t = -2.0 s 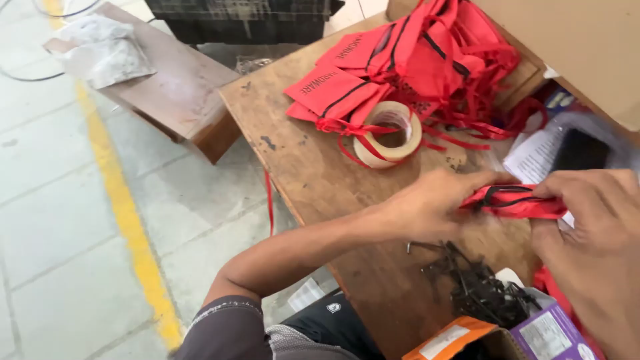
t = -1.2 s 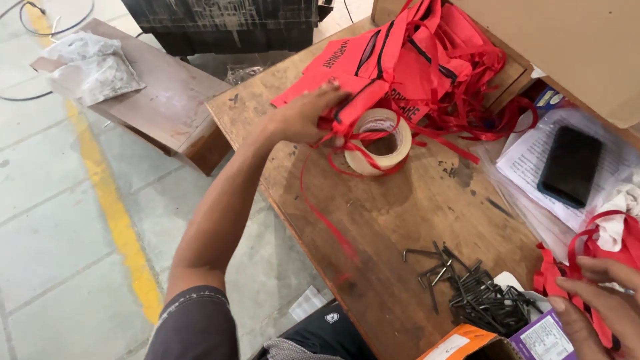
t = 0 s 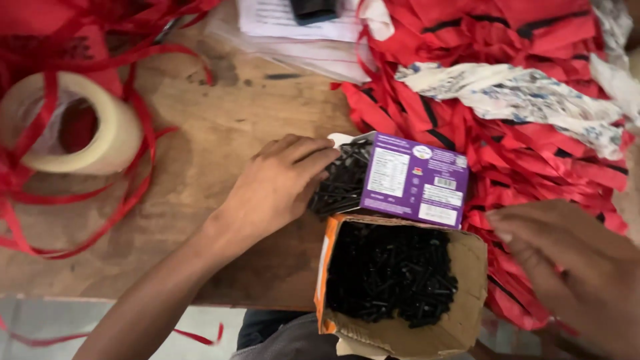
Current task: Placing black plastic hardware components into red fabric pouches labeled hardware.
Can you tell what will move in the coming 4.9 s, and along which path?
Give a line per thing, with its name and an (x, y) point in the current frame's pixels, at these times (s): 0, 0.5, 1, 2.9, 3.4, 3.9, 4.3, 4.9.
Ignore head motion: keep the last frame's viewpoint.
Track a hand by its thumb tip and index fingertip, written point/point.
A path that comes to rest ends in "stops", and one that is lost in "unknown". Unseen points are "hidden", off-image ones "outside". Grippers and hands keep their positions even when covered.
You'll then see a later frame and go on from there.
red HARDWARE zip pouch: hidden hidden hidden outside (218, 102) (249, 107) (237, 102) (240, 101)
left hand: (316, 182)/(332, 153) (328, 167)/(330, 151) (322, 169)/(324, 154) (321, 174)/(322, 160) (275, 141)/(275, 116) (232, 115)/(238, 81) (270, 113)/(259, 95) (272, 111)/(262, 108)
right hand: (503, 239)/(496, 219) (576, 81)/(579, 68) outside outside (225, 51)/(213, 35) (337, 189)/(324, 153) (315, 183)/(316, 171) (309, 68)/(302, 61)

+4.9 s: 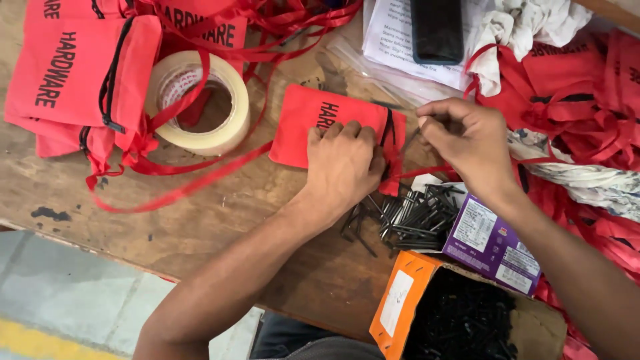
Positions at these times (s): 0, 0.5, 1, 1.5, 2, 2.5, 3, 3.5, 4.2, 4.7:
red HARDWARE zip pouch: (338, 132) (339, 132) (339, 127) (346, 135) (318, 142) (316, 141) (318, 134) stops
black hex key: (411, 138) (399, 131) (382, 129) hidden hidden hidden hidden hidden hidden hidden
handful of black screws: hidden hidden hidden hidden hidden hidden (484, 320) (507, 256) (446, 156) (399, 135)
left hand: (372, 154)/(362, 148) (372, 140)/(357, 137) (366, 129)/(358, 128) (367, 134)/(362, 135) (369, 158)/(362, 151) (371, 158)/(363, 153) (410, 169)/(405, 152) (420, 171)/(458, 179) (412, 191)/(431, 202) (423, 211)/(432, 219)
right hand: (425, 124)/(419, 116) (425, 130)/(417, 124) (406, 140)/(389, 119) (417, 153)/(401, 139) outside/(475, 358) outside/(425, 334) (489, 338)/(475, 313) (509, 283)/(491, 258) (444, 169)/(433, 148) (419, 148)/(395, 129)

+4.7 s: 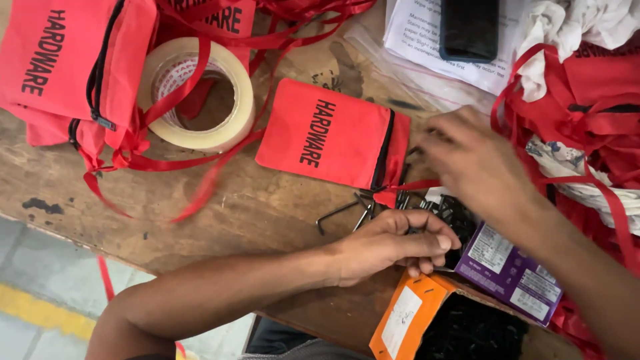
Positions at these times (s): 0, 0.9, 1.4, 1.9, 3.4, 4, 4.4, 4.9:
handful of black screws: (422, 148) (404, 204) (411, 207) (421, 209) (429, 190) (425, 204) (419, 210) (413, 206)
left hand: (444, 241)/(452, 248) (389, 164)/(445, 184) (386, 161)/(438, 177) (419, 196)/(450, 182) (429, 205)/(464, 167) (420, 195)/(459, 175) (399, 173)/(451, 180) (393, 171)/(441, 179)
right hand: (444, 164)/(419, 141) (482, 194)/(461, 177) (472, 214)/(428, 189) outside/(428, 335) (475, 308)/(491, 306) (503, 327)/(520, 317) (451, 224)/(451, 209) (446, 212)/(446, 186)

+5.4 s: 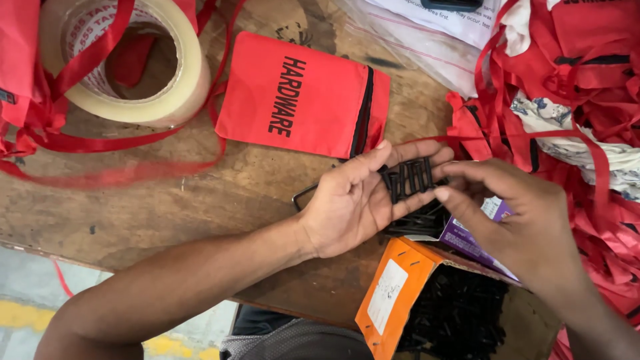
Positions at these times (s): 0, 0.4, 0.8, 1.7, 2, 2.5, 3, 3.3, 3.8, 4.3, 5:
red HARDWARE zip pouch: (302, 97) (302, 97) (302, 97) (302, 97) (302, 97) (302, 97) (302, 97) (302, 97) (327, 108) (350, 107) (354, 124)
handful of black screws: (408, 178) (408, 178) (409, 177) (409, 178) (407, 176) (403, 176) (450, 156) (458, 138) (469, 111) (423, 134) (413, 186)
left hand: (381, 138)/(436, 146) (382, 141)/(437, 149) (382, 142)/(435, 148) (380, 140)/(433, 149) (379, 139)/(435, 147) (381, 138)/(434, 142) (442, 127)/(486, 114) (578, 165)/(594, 93) (381, 139)/(361, 126) (381, 127)/(377, 131) (359, 173)/(346, 165)
right hand: (445, 194)/(443, 168) (410, 207)/(449, 156) (415, 202)/(455, 158) (414, 203)/(452, 160) (414, 200)/(452, 159) (425, 195)/(456, 160) (544, 130)/(481, 118) (556, 140)/(494, 104) (543, 53)/(464, 76) (478, 82)/(417, 102) (494, 107)/(402, 88)

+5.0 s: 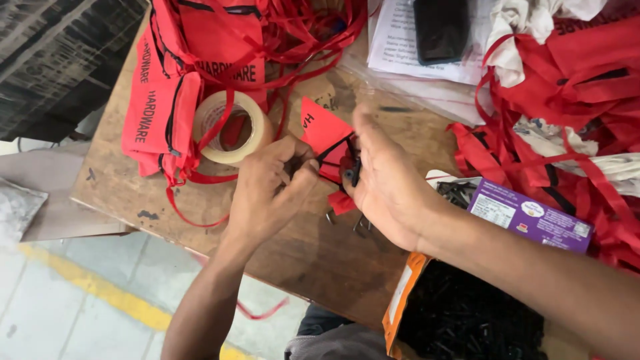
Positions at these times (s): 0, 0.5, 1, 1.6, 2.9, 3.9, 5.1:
red HARDWARE zip pouch: (330, 145) (332, 159) (323, 141) (328, 168) (177, 117) (172, 89) (165, 99)
roll of clear packing tape: (232, 127) (232, 127) (232, 127) (232, 127) (232, 127) (243, 141) (236, 129)
left hand: (309, 165)/(306, 164) (317, 179)/(316, 175) (274, 160)/(280, 164) (281, 277)/(210, 226) (163, 184)/(126, 123) (187, 151)/(184, 142) (193, 164)/(140, 131)
right hand: (372, 110)/(338, 113) (336, 181)/(323, 153) (344, 202)/(263, 172) (277, 218)/(254, 172) (404, 231)/(400, 208) (242, 187)/(241, 161) (300, 221)/(306, 173)

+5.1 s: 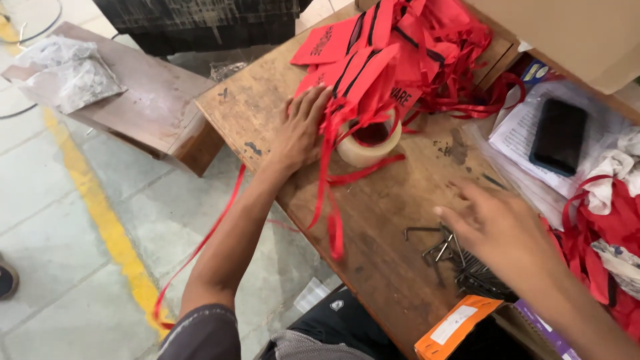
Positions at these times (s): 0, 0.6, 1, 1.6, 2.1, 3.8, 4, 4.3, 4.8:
red HARDWARE zip pouch: hidden hidden hidden hidden hidden outside (618, 173) (516, 119) (456, 147)
left hand: (329, 133)/(322, 88) (291, 145)/(289, 94) (303, 154)/(320, 112) (399, 226)/(411, 193) (357, 255)/(353, 250) (438, 200)/(448, 196) (432, 200)/(450, 192) (426, 189)/(444, 181) (474, 182)/(471, 166)
right hand: (437, 213)/(453, 184) (559, 343)/(568, 306) outside outside outside outside outside (554, 146)/(549, 135) (506, 212)/(496, 198)

